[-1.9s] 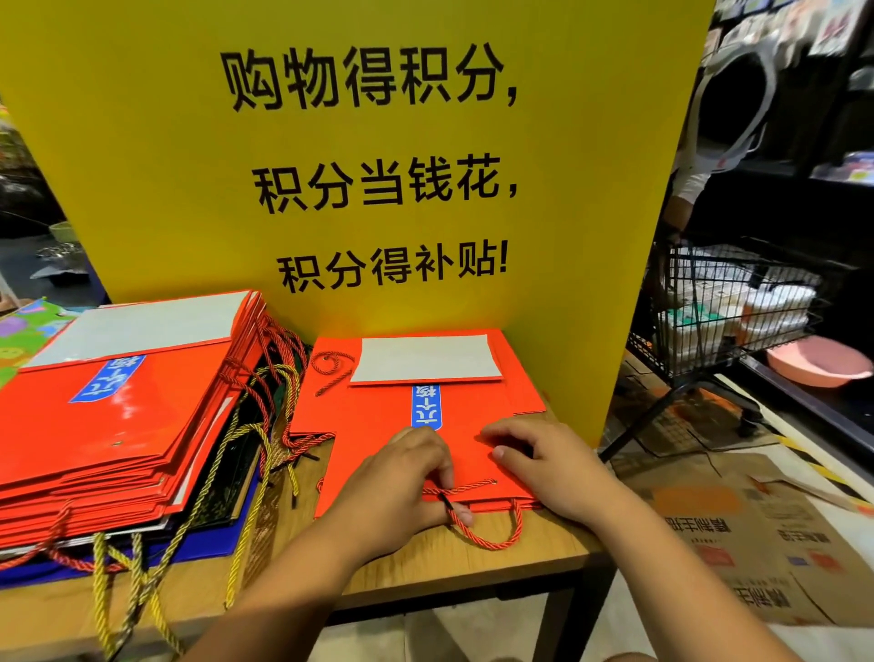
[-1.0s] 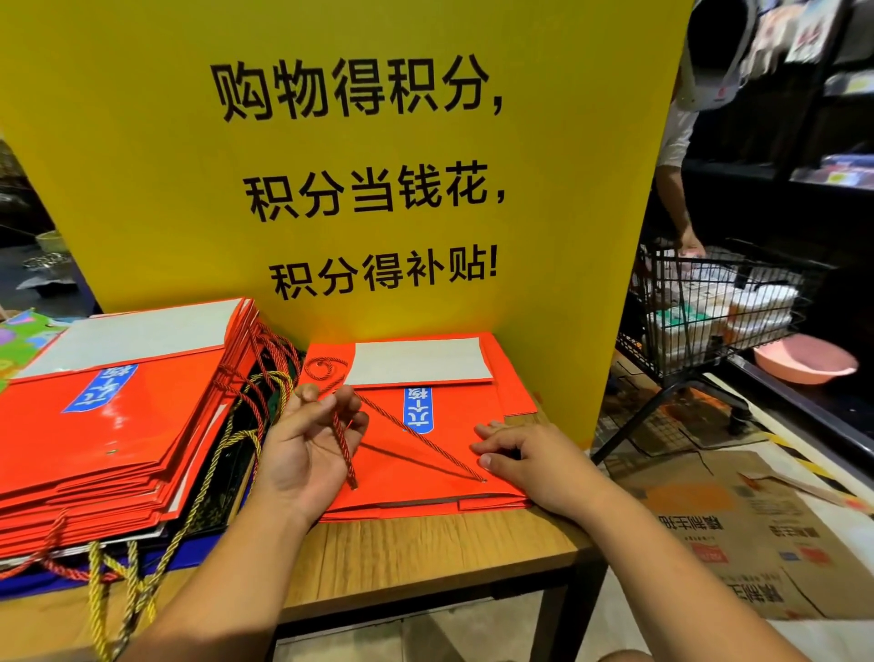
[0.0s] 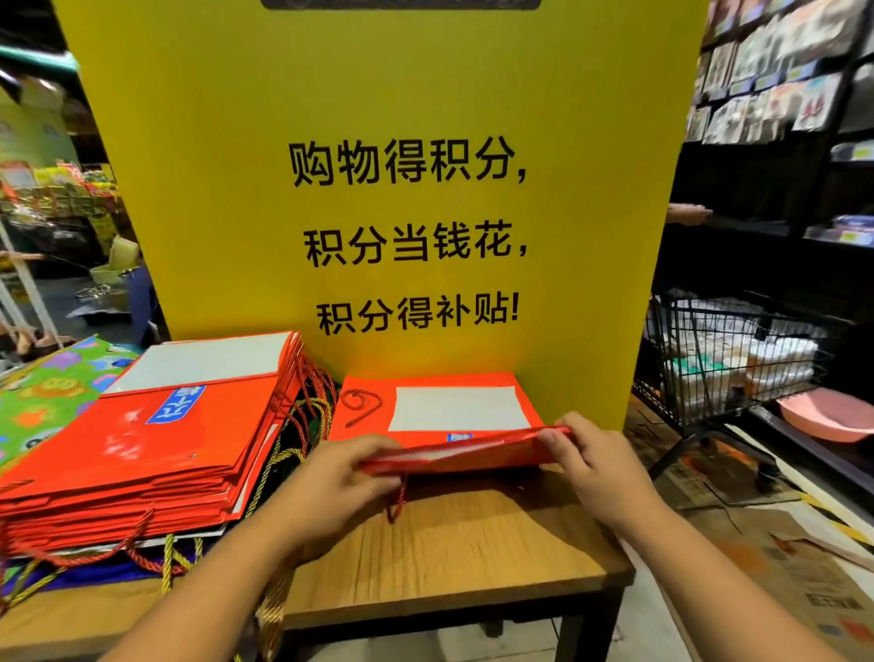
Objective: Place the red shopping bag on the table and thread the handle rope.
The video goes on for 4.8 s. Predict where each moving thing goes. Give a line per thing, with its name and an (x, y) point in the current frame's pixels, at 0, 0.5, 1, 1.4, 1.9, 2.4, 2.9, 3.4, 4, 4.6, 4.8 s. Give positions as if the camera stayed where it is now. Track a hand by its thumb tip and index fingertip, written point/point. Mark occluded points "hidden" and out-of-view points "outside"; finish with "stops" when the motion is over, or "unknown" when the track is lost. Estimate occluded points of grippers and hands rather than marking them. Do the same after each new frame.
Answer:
red paper shopping bag with rope handles: (459, 437) (488, 372) (444, 501) (453, 506) (453, 494) (461, 504) (457, 507) (457, 515) stops
left hand: (402, 487)/(412, 458) (372, 234)/(357, 219) (402, 467)/(400, 462) (413, 418)/(408, 417) (493, 343)/(493, 361) (476, 405)/(485, 397) (475, 432)/(473, 432) (487, 429)/(482, 430) (488, 425)/(480, 424) (479, 423)/(471, 427) (495, 430)/(480, 428)
right hand: (545, 428)/(547, 444) (589, 247)/(611, 186) (489, 431)/(501, 404) (490, 431)/(501, 404) (490, 432)/(502, 402) (489, 429)/(500, 402) (491, 428)/(498, 403) (492, 430)/(495, 404) (502, 430)/(497, 418) stops

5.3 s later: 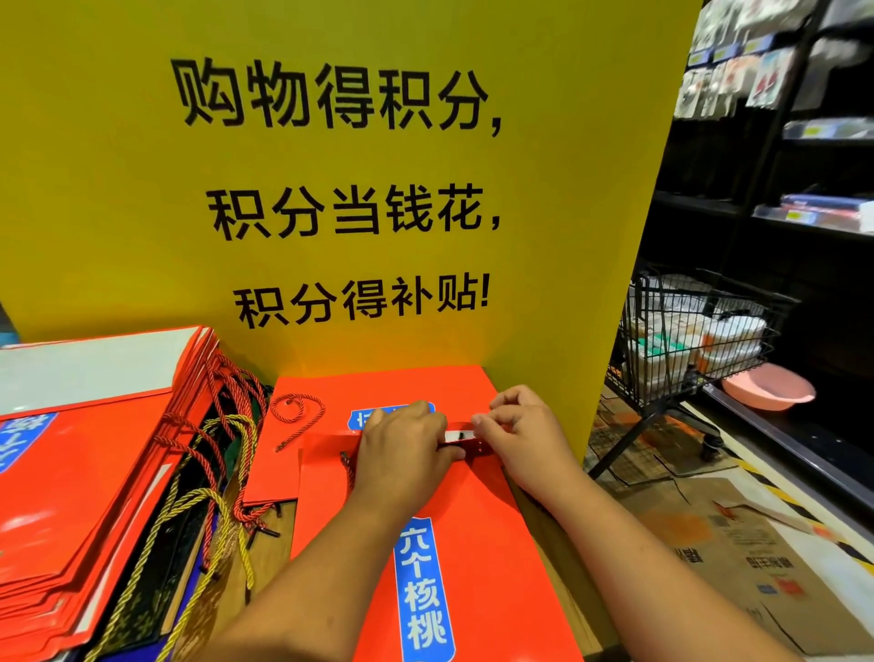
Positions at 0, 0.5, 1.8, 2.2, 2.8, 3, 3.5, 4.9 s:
red paper shopping bag with rope handles: (430, 553) (435, 553) (435, 543) (434, 527) (430, 541) (429, 545) (424, 540) (401, 422)
left hand: (460, 462)/(433, 453) (440, 468)/(433, 464) (464, 466)/(437, 421) (469, 467)/(439, 400) (407, 394)/(391, 434) (368, 371)/(373, 414) (308, 369)/(317, 394) (234, 409)/(228, 385)
right hand: (472, 421)/(473, 433) (450, 440)/(469, 436) (470, 385)/(470, 398) (564, 308)/(547, 321) (450, 433)/(465, 381) (450, 430)/(456, 400) (453, 406)/(478, 422) (528, 411)/(526, 371)

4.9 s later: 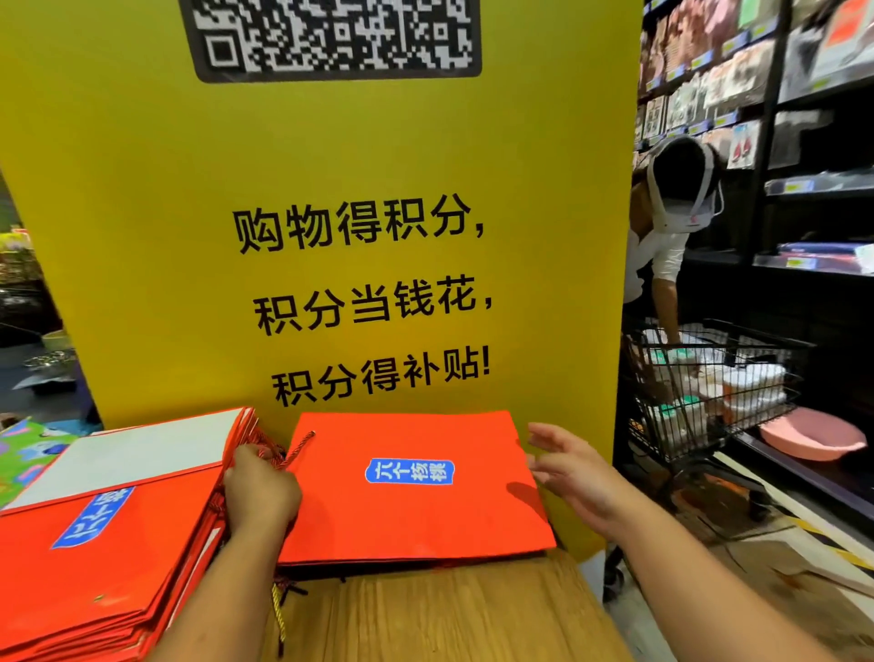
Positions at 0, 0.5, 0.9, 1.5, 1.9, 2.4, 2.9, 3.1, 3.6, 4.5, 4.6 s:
red paper shopping bag with rope handles: (414, 485) (402, 489) (404, 488) (302, 506) stops
red paper shopping bag with rope handles: (96, 525) (96, 525) (96, 525) (96, 525) (50, 545) (274, 503) (399, 551) (398, 553) (397, 556) (461, 579) (444, 600)
left hand: (270, 478)/(266, 457) (381, 492)/(366, 467) (384, 494)/(369, 466) (193, 456)/(180, 456) outside (162, 635)/(196, 566) (306, 649)/(316, 604) (309, 655)/(315, 599) (304, 655)/(301, 635) (452, 508)/(458, 561) (468, 495)/(484, 557)
right hand: (525, 468)/(522, 431) (454, 478)/(461, 452) (455, 479)/(461, 450) (329, 427)/(327, 425) (130, 562)/(209, 512) (404, 473)/(409, 458) (469, 560)/(485, 531) (479, 633)/(472, 558) (482, 626)/(471, 552) stops

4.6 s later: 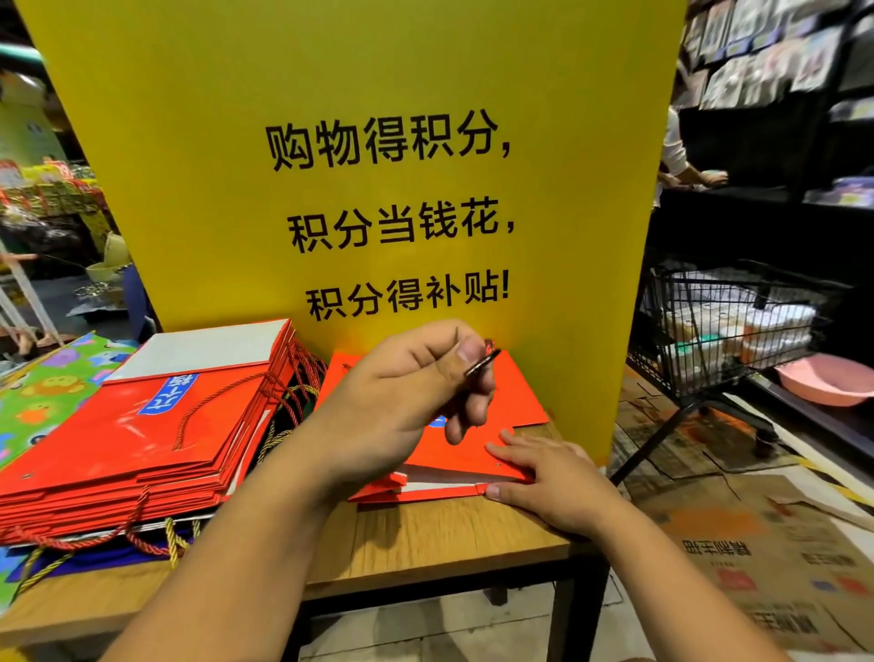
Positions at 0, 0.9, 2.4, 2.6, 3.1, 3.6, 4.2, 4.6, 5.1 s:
red paper shopping bag with rope handles: (457, 444) (429, 428) (429, 417) (430, 412) (428, 418) (434, 416) (449, 421) (449, 430) (445, 431)
left hand: (479, 347)/(490, 391) (496, 457)/(495, 461) (497, 447)/(483, 467) (503, 448)/(490, 466) (477, 462)/(460, 452) (481, 463)/(477, 446) (506, 480)/(481, 460) (508, 487)/(454, 482) (384, 389)/(399, 397)
right hand: (484, 491)/(483, 440) (501, 494)/(500, 442) (501, 455)/(514, 455) (501, 455)/(511, 463) (503, 444)/(513, 459) (547, 366)/(536, 371) (582, 342)/(552, 366) (508, 420)/(494, 420) (502, 431)/(488, 427)

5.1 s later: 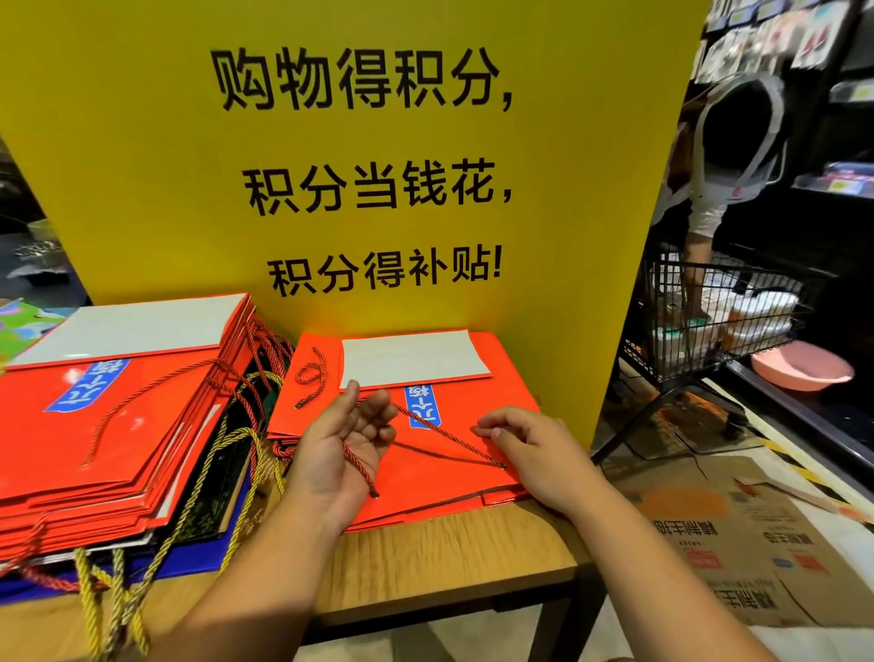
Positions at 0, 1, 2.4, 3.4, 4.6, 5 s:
red paper shopping bag with rope handles: (426, 420) (444, 309) (429, 476) (435, 478) (436, 486) (435, 493)
left hand: (359, 384)/(376, 394) (314, 314)/(336, 255) (462, 258)/(481, 266) (439, 395)/(422, 370) (458, 395)/(461, 393) (457, 402)/(462, 400)
right hand: (494, 430)/(478, 425) (541, 291)/(533, 277) (461, 396)/(468, 366) (463, 397)/(470, 370) (489, 402)/(476, 378) (488, 401)/(474, 377)

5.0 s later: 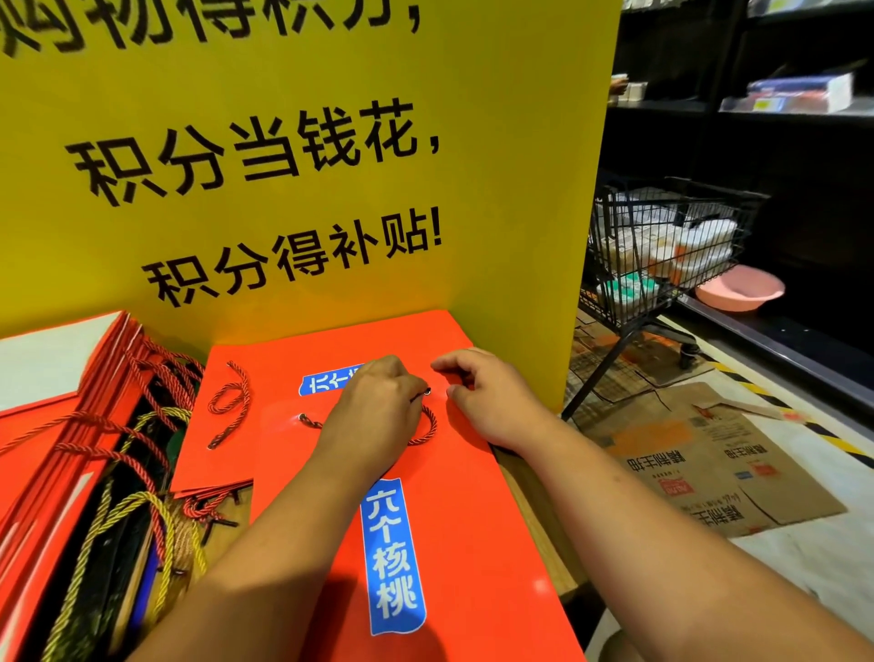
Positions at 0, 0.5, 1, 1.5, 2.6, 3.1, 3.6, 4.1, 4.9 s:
red paper shopping bag with rope handles: (403, 512) (407, 519) (404, 517) (405, 517) (404, 490) (401, 493) (406, 483) (406, 491) (390, 502)
left hand: (413, 401)/(418, 397) (434, 398)/(432, 383) (413, 389)/(420, 381) (430, 397)/(422, 379) (426, 408)/(408, 412) (442, 429)/(410, 386) (441, 445)/(416, 360) (386, 378)/(382, 393) (231, 326)/(255, 362)
right hand: (449, 391)/(429, 366) (448, 388)/(426, 366) (449, 389)/(427, 365) (447, 390)/(419, 361) (429, 382)/(444, 386) (440, 348)/(439, 353) (574, 299)/(550, 307) (425, 396)/(436, 355) (420, 388)/(428, 364)

